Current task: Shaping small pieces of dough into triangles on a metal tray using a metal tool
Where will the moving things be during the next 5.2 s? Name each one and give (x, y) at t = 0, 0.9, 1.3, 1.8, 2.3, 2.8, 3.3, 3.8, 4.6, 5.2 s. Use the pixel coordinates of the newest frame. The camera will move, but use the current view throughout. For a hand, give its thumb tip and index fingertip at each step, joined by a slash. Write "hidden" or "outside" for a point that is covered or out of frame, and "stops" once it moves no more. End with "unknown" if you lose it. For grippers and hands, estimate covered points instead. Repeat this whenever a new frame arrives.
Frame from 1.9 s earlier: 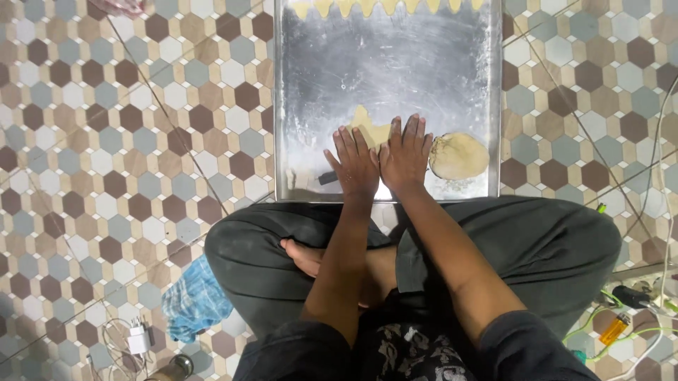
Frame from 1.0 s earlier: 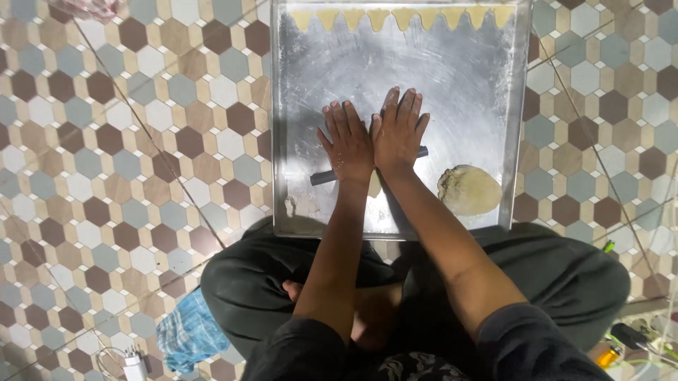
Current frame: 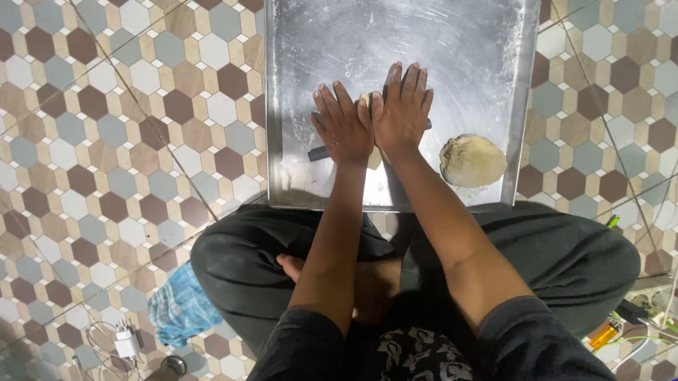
dark grey pipe rolling pin: (370, 139) (374, 153) (374, 137) (366, 122) (368, 119) (365, 110) (363, 101) (366, 120) (373, 148) (375, 153)
left hand: (362, 101)/(334, 85) (374, 137)/(349, 118) (368, 106)/(345, 85) (363, 71)/(339, 50) (348, 80)/(328, 59) (353, 70)/(327, 50) (354, 44)/(325, 24) (359, 97)/(338, 72) (379, 173)/(357, 140) (380, 180)/(359, 145)
right hand: (376, 94)/(400, 64) (381, 131)/(401, 104) (374, 100)/(398, 67) (372, 63)/(392, 37) (368, 87)/(386, 51) (366, 64)/(389, 33) (362, 41)/(385, 12) (365, 89)/(387, 58) (377, 172)/(393, 136) (382, 178)/(394, 142)

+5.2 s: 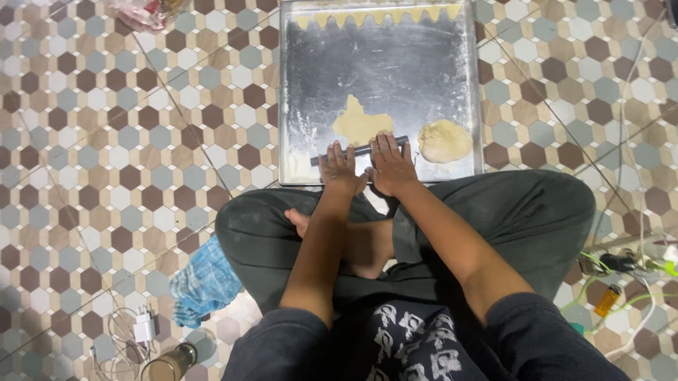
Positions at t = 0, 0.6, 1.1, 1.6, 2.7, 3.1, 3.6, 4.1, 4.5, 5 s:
dark grey pipe rolling pin: (360, 150) (359, 153) (360, 155) (362, 152) (360, 150) (360, 155) (350, 151) (347, 156) (348, 162) (390, 109)
small metal triangle cutter: (413, 159) (413, 159) (413, 159) (413, 159) (403, 157) (409, 148) (365, 131) (350, 128) stops
left hand: (366, 171)/(348, 148) (362, 173)/(348, 151) (370, 172)/(350, 154) (363, 136)/(350, 117) (375, 152)/(371, 137) (357, 140)/(340, 128) (333, 152)/(326, 132) (300, 137)/(297, 130) (331, 134)/(334, 124) (308, 118)/(309, 109)
right hand: (367, 168)/(374, 142) (371, 169)/(374, 145) (370, 172)/(375, 148) (384, 175)/(391, 154) (409, 163)/(408, 161) (410, 164)/(414, 162) (370, 144)/(372, 141) (361, 157)/(365, 146) (375, 165)/(374, 156) (403, 146)/(415, 131)

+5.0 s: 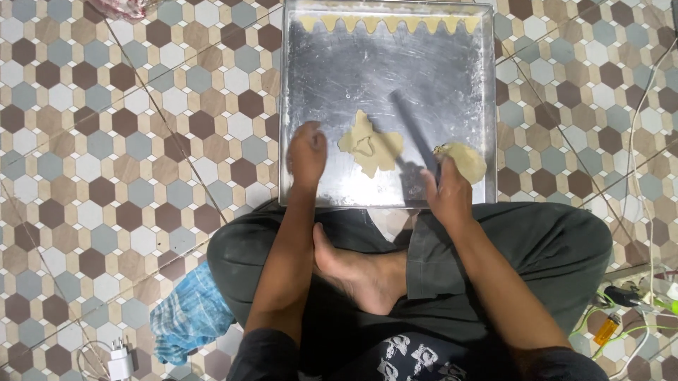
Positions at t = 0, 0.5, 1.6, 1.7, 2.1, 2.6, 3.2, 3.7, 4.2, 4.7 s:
dark grey pipe rolling pin: (417, 138) (409, 141) (438, 119) (446, 118) (445, 136) (437, 168) (415, 180) (460, 154) (452, 153) (452, 157)
small metal triangle cutter: (364, 146) (367, 147) (383, 171) (389, 172) (387, 168) (380, 164) (372, 163) (365, 140) (362, 141) (360, 143)
left hand: (320, 136)/(321, 126) (373, 161)/(362, 144) (398, 165)/(393, 149) (404, 175)/(400, 156) (402, 172)/(395, 161) (389, 163)/(388, 156) (379, 163)/(377, 156) (363, 137)/(361, 140) (370, 153)/(354, 135) (362, 155)/(358, 139)
right hand: (423, 173)/(436, 158) (409, 174)/(419, 162) (408, 165)/(414, 151) (413, 168)/(416, 157) (423, 180)/(431, 163) (426, 207)/(435, 192) (411, 214)/(417, 210) (437, 185)/(436, 195) (430, 185)/(430, 193) (430, 186)/(429, 194)

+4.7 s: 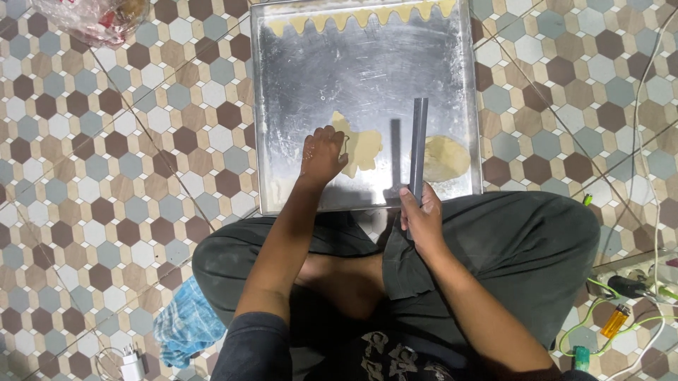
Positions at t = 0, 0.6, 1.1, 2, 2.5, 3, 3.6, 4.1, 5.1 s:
dark grey pipe rolling pin: (417, 159) (408, 155) (417, 161) (414, 167) (416, 166) (416, 168) (415, 168) (352, 147) (333, 154)
small metal triangle cutter: (342, 144) (335, 145) (335, 147) (331, 146) (330, 146) (328, 146) (329, 147) (317, 146) (317, 146)
left hand: (346, 156)/(339, 141) (340, 160)/(332, 140) (340, 158)/(331, 141) (337, 160)/(327, 143) (338, 159)/(324, 142) (336, 161)/(325, 138) (339, 159)/(324, 142) (290, 144)/(282, 129) (317, 167)/(311, 161)
right hand: (405, 189)/(406, 197) (398, 187)/(399, 196) (406, 186)/(405, 191) (405, 183)/(407, 191) (407, 183)/(409, 190) (407, 185)/(408, 191) (406, 184)/(407, 190) (363, 175)/(371, 163) (352, 155)/(345, 143)

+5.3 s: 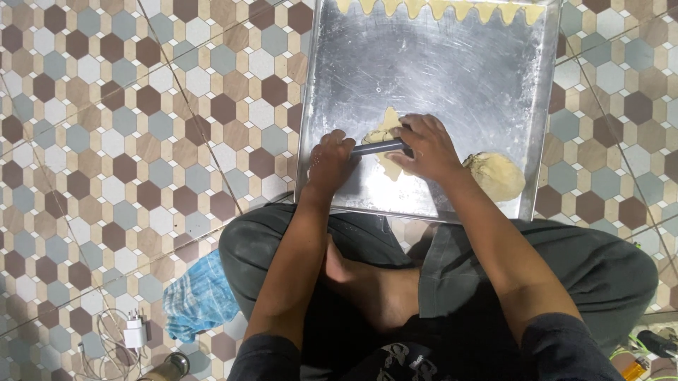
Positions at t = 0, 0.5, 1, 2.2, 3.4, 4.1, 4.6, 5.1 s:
dark grey pipe rolling pin: (376, 147) (377, 144) (375, 141) (379, 145) (379, 146) (382, 152) (403, 151) (396, 153)
left hand: (354, 159)/(350, 147) (359, 146)/(346, 123) (356, 130)/(346, 109) (360, 138)/(348, 116) (365, 144)/(353, 118) (350, 147)/(348, 133) (390, 156)/(377, 133) (385, 153)/(379, 136)
right hand: (389, 158)/(394, 131) (393, 125)/(401, 100) (394, 119)/(403, 90) (399, 123)/(411, 96) (395, 122)/(408, 89) (401, 166)/(408, 147) (412, 183)/(420, 158) (408, 184)/(410, 156)

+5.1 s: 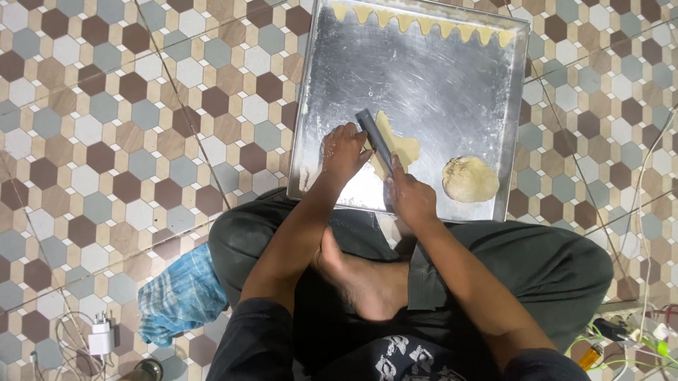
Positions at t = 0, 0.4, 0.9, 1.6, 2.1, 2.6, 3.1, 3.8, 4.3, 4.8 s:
dark grey pipe rolling pin: (382, 151) (389, 141) (383, 146) (368, 148) (366, 145) (364, 146) (366, 150) (364, 142) (364, 153) (364, 149)
left hand: (370, 152)/(364, 136) (368, 153)/(363, 138) (367, 153)/(361, 137) (354, 151)/(343, 123) (351, 135)/(342, 116) (348, 134)/(341, 114) (349, 148)/(340, 128) (343, 122)/(337, 102) (348, 149)/(341, 124) (345, 137)/(337, 116)
right hand: (393, 180)/(395, 155) (395, 175)/(400, 147) (391, 176)/(398, 152) (382, 158)/(385, 139) (383, 129)/(396, 101) (383, 130)/(395, 103) (382, 140)/(396, 115) (384, 118)/(398, 94) (381, 137)/(395, 110) (384, 132)/(395, 107)

